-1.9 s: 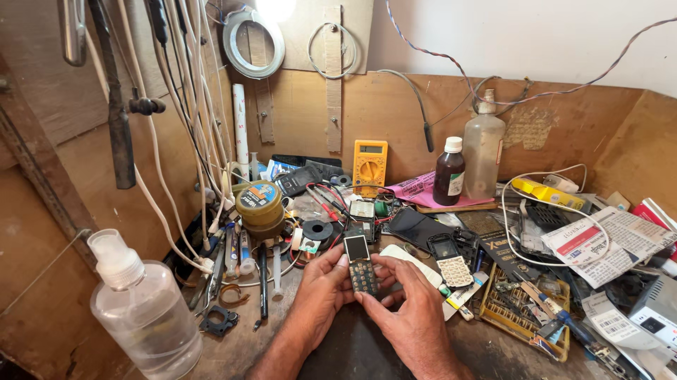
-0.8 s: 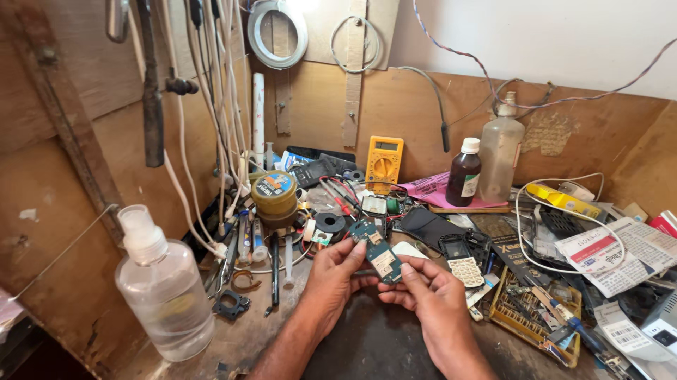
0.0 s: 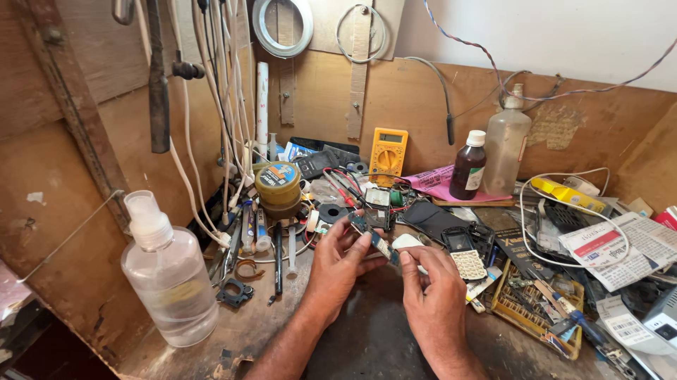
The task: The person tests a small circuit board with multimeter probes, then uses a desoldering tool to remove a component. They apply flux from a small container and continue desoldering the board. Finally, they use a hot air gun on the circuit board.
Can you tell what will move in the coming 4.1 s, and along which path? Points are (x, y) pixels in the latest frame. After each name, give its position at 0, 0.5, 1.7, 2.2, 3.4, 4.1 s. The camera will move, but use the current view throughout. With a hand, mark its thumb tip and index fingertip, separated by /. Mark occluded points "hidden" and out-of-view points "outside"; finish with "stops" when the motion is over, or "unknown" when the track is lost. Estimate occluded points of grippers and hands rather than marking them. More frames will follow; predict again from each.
blue phone circuit board: (376, 240) (382, 239) (386, 241) (383, 249) (386, 258) (389, 260)
small metal shield plate: (384, 249) hidden hidden (390, 263) (394, 272) (394, 275)
left hand: (367, 236)/(369, 219) (383, 253)/(383, 220) (384, 259)/(388, 224) (376, 246)/(383, 219) (382, 253)/(389, 233) (383, 255)/(394, 235)
right hand: (404, 254)/(404, 249) (393, 265)/(397, 259) (406, 264)/(411, 261) (407, 253)/(401, 248) (406, 251)/(404, 260) (401, 260)/(406, 258)

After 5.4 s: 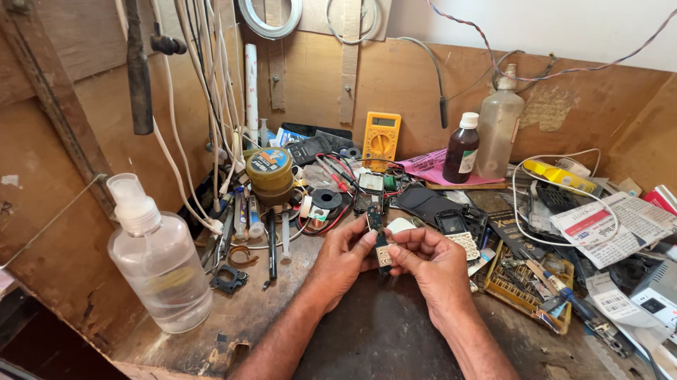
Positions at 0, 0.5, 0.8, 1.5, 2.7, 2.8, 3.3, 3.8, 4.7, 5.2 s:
small metal shield plate: (385, 255) (382, 253) (382, 253) (392, 245) (404, 245) (405, 245) (404, 246) (427, 230) (450, 234) (463, 237)
left hand: (375, 233)/(387, 223) (371, 230)/(383, 224) (371, 231)/(383, 224) (370, 232)/(385, 222) (366, 236)/(370, 214) (366, 235)/(364, 209) (367, 234)/(369, 210) (363, 233)/(365, 209) (363, 233)/(364, 212) (359, 233)/(353, 213)
right hand: (392, 249)/(394, 241) (391, 244)/(393, 237) (386, 251)/(387, 238) (397, 243)/(398, 236) (407, 241)/(411, 235) (407, 240)/(412, 234) (408, 240)/(413, 234) (433, 228)/(438, 223) (419, 243)/(433, 225) (381, 275)/(394, 226)

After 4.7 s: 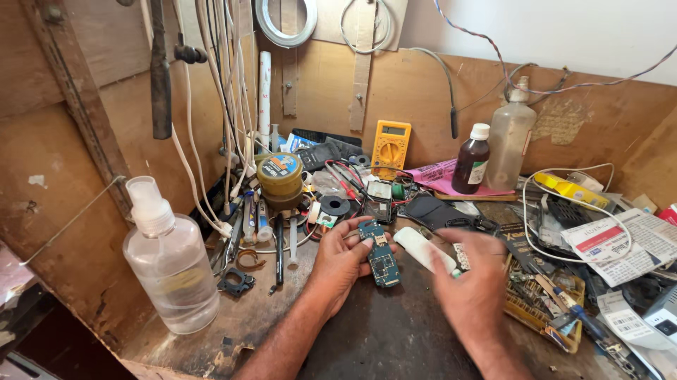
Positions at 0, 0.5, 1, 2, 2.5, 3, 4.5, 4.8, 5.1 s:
small metal shield plate: (460, 245) (474, 247) stops
round yellowish flux jar: (280, 180) (280, 180) (280, 180) (280, 180) (280, 180) (280, 180) (297, 173) (352, 230) (349, 234)
jar lid with blue and orange label: (279, 166) (279, 166) (279, 166) (279, 166) (279, 166) (279, 166) (297, 163) (353, 222) (352, 222)
left hand: (371, 241)/(372, 220) (366, 241)/(361, 221) (358, 234)/(355, 219) (359, 264)/(350, 222) (364, 264)/(349, 220) (363, 265)/(353, 222) (320, 180)/(271, 139) (365, 242)/(330, 188) (365, 246)/(324, 197)
right hand: (427, 254)/(441, 236) (387, 284)/(402, 236) (403, 271)/(407, 230) (429, 259)/(432, 238) (431, 257)/(433, 238) (433, 256)/(436, 237) (428, 256)/(431, 237) (421, 259)/(425, 238) (372, 268)/(372, 228)

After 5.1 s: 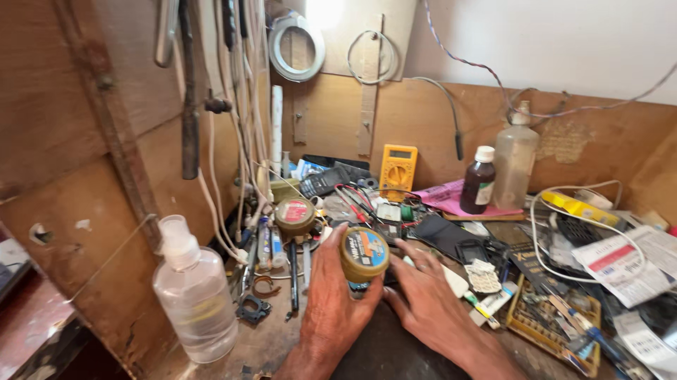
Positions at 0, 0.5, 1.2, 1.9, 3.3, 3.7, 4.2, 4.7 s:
round yellowish flux jar: (363, 261) (359, 261) (379, 278) (385, 288) (376, 276) (372, 277) (350, 255) (357, 259)
jar lid with blue and orange label: (365, 249) (362, 247) (385, 265) (395, 277) (391, 213) (302, 207) (295, 215) (295, 215)
left hand: (378, 272)/(338, 225) (376, 274)/(340, 226) (390, 294)/(368, 240) (399, 312)/(375, 241) (387, 293)/(362, 242) (386, 294)/(358, 247) (369, 268)/(337, 231) (378, 273)/(346, 236)
right hand: (386, 292)/(384, 253) (436, 291)/(437, 266) (430, 277)/(438, 251) (373, 311)/(394, 257) (379, 230)/(395, 203) (293, 231)/(314, 195) (384, 223)/(390, 211) (395, 279)/(387, 255)

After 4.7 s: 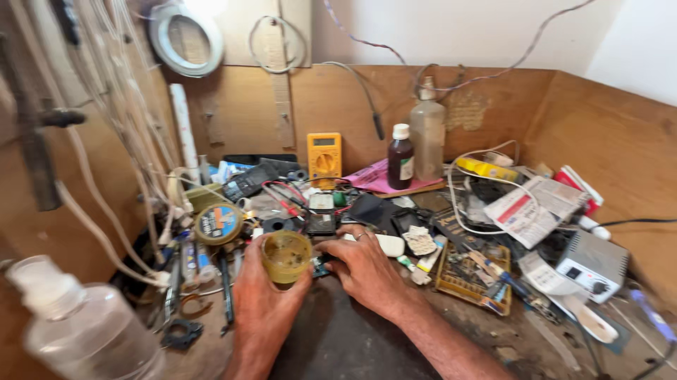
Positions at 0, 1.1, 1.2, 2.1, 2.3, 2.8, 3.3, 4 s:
round yellowish flux jar: (286, 256) (302, 259) (304, 261) (311, 265) (312, 265) (314, 265) (311, 263) (307, 258)
blue-handled screwdriver: (520, 285) (494, 264) (446, 280) (355, 281) (349, 293) (358, 301) (358, 295) (347, 318)
left hand: (309, 267)/(271, 236) (303, 284)/(290, 233) (301, 287)/(296, 235) (295, 291)/(306, 239) (294, 293)/(307, 241) (294, 289)/(311, 239) (296, 286)/(304, 236) (299, 284)/(295, 232)
right hand: (330, 268)/(318, 246) (472, 260)/(473, 249) (428, 277)/(424, 265) (346, 282)/(346, 270) (340, 296)/(340, 282) (351, 301)/(350, 287) (349, 293)/(346, 284) (354, 303)/(333, 304)

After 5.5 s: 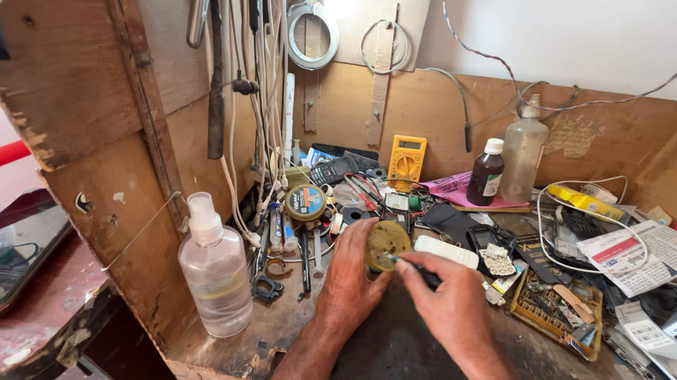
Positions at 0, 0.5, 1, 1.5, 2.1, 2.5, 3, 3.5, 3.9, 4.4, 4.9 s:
blue phone circuit board: (422, 257) (422, 257) (422, 257) (422, 257) (422, 257) (422, 257) (422, 257) (422, 257) (422, 257) (422, 257) (391, 258)
round yellowish flux jar: (387, 246) (389, 248) (388, 248) (389, 249) (386, 249) (385, 247) (372, 238) (310, 190) stops
blue-handled screwdriver: (417, 270) (419, 263) (417, 261) (421, 268) (414, 263) (420, 270) (459, 266) (454, 273) (452, 275) (452, 277) (444, 285)
left hand: (390, 269)/(372, 218) (392, 272)/(377, 221) (391, 274)/(376, 221) (392, 275)/(377, 222) (390, 274)/(375, 221) (391, 270)/(372, 221) (386, 259)/(354, 213) (332, 203)/(287, 171) (330, 208)/(287, 171) (398, 268)/(390, 226) (384, 270)/(372, 228)
right hand: (400, 264)/(406, 255) (407, 257)/(413, 248) (405, 254)/(408, 245) (410, 261)/(413, 253) (405, 256)/(408, 247) (410, 261)/(413, 252) (450, 259)/(454, 249) (445, 269)/(449, 257) (443, 267)/(447, 257) (444, 269)/(448, 260) (436, 282)/(442, 272)

